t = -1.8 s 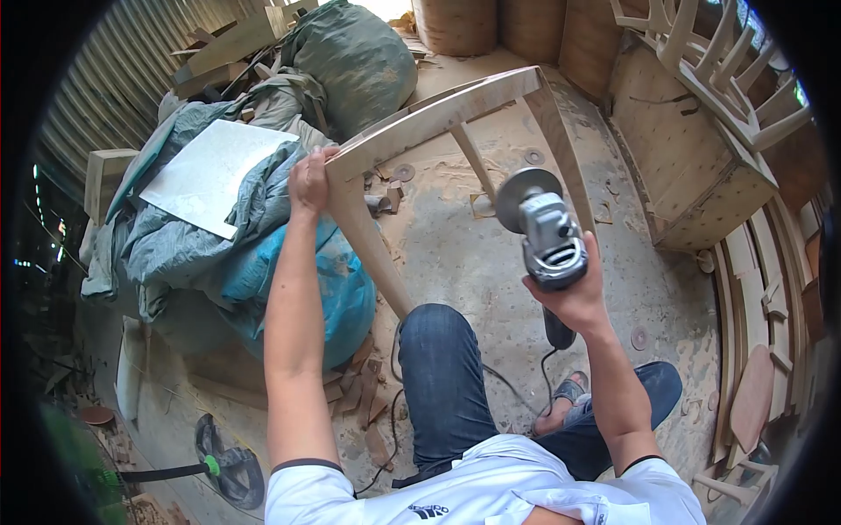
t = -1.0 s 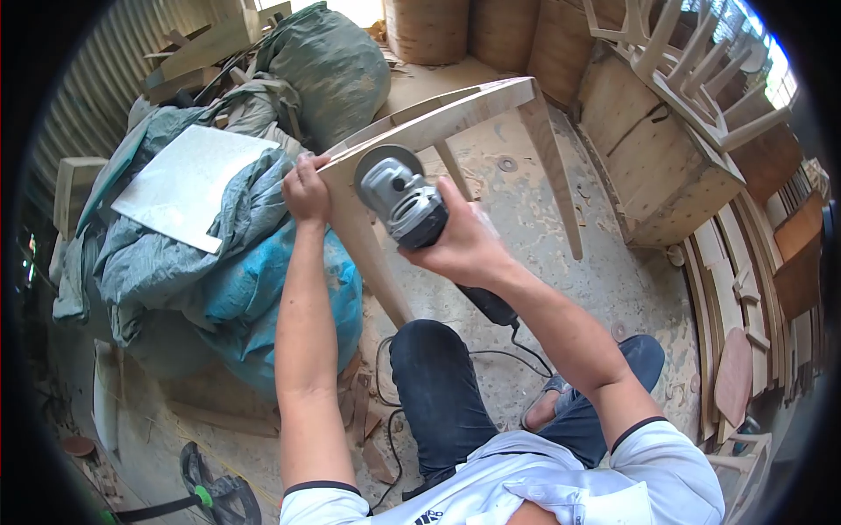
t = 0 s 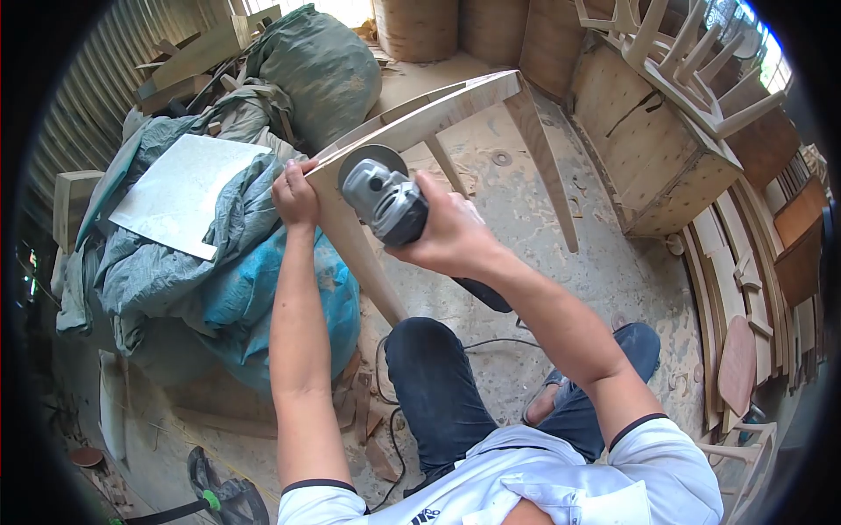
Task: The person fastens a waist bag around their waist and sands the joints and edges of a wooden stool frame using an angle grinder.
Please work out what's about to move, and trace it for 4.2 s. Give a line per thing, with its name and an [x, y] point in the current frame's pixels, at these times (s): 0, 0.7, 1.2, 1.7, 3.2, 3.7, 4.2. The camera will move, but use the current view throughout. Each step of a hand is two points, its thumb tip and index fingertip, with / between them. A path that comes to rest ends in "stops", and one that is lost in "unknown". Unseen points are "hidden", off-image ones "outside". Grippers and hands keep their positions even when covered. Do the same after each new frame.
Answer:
angle grinder: [398, 217] [398, 211] [525, 143] [444, 199] [475, 188] [440, 205] [476, 181]
wooden stool frame: [414, 127] [414, 129] [416, 128] [422, 120] [396, 135] [419, 124] [390, 139]
right hand: [394, 245]/[410, 192] [391, 244]/[407, 191] [493, 162]/[509, 136] [434, 223]/[456, 182] [449, 207]/[473, 172] [434, 228]/[448, 184] [453, 210]/[471, 166]

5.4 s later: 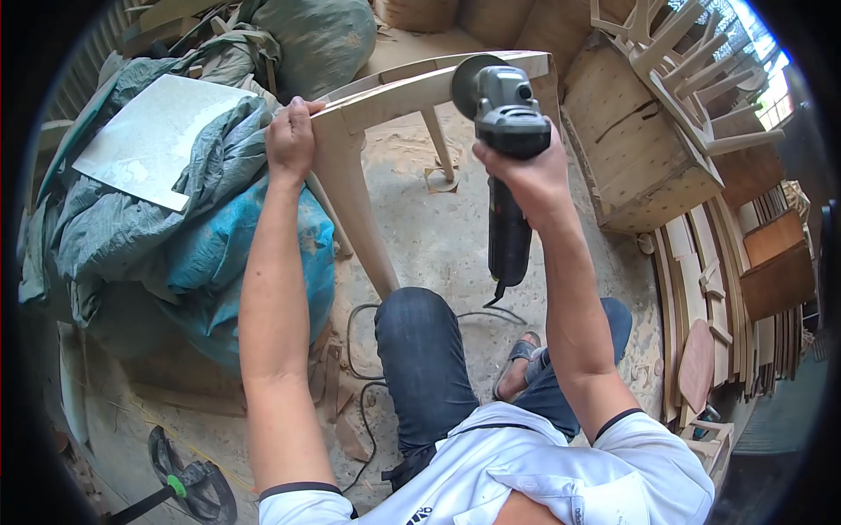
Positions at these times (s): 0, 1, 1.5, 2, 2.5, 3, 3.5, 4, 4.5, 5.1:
angle grinder: [513, 138] [448, 180] [556, 136] [498, 159] [610, 180] [637, 227] [565, 254] [588, 221] [539, 232] [539, 234]
wooden stool frame: [420, 94] [434, 87] [420, 91] [425, 80] [494, 74] [517, 129] [510, 141] [492, 138] [506, 132] [511, 134]
left hand: [296, 97]/[316, 103] [292, 102]/[314, 107] [291, 104]/[314, 109] [292, 103]/[315, 108] [443, 101]/[424, 75] [440, 157]/[455, 117] [428, 167]/[440, 126] [399, 168]/[404, 129] stops
right hand: [470, 156]/[497, 124] [438, 208]/[460, 159] [529, 144]/[546, 126] [494, 177]/[509, 144] [593, 182]/[599, 169] [622, 243]/[637, 207] [549, 279]/[568, 233] [570, 240]/[591, 203] [525, 258]/[545, 210] [526, 264]/[546, 216]

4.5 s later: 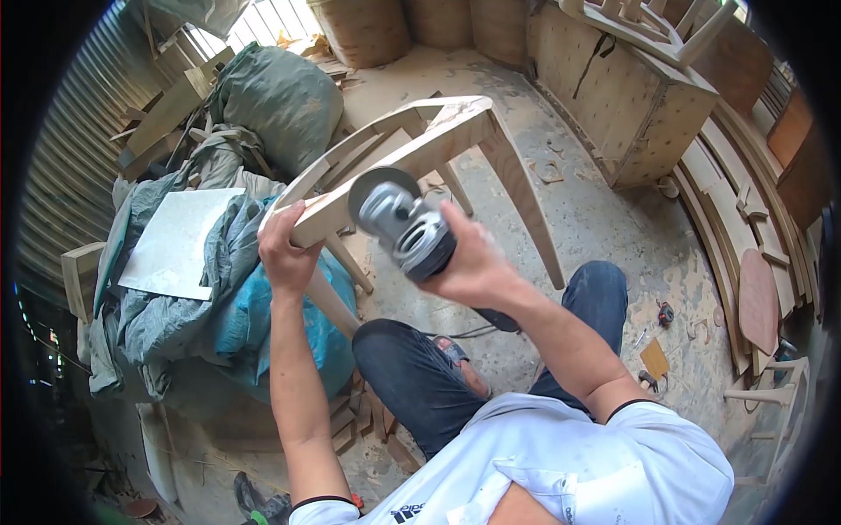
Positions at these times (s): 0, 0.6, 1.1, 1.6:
angle grinder: [423, 247] [423, 249] [510, 198] [487, 203]
wooden stool frame: [398, 160] [404, 159] [397, 171] [387, 173]
right hand: [412, 275]/[428, 223] [414, 280]/[430, 228] [477, 221]/[501, 182] [462, 232]/[485, 187]

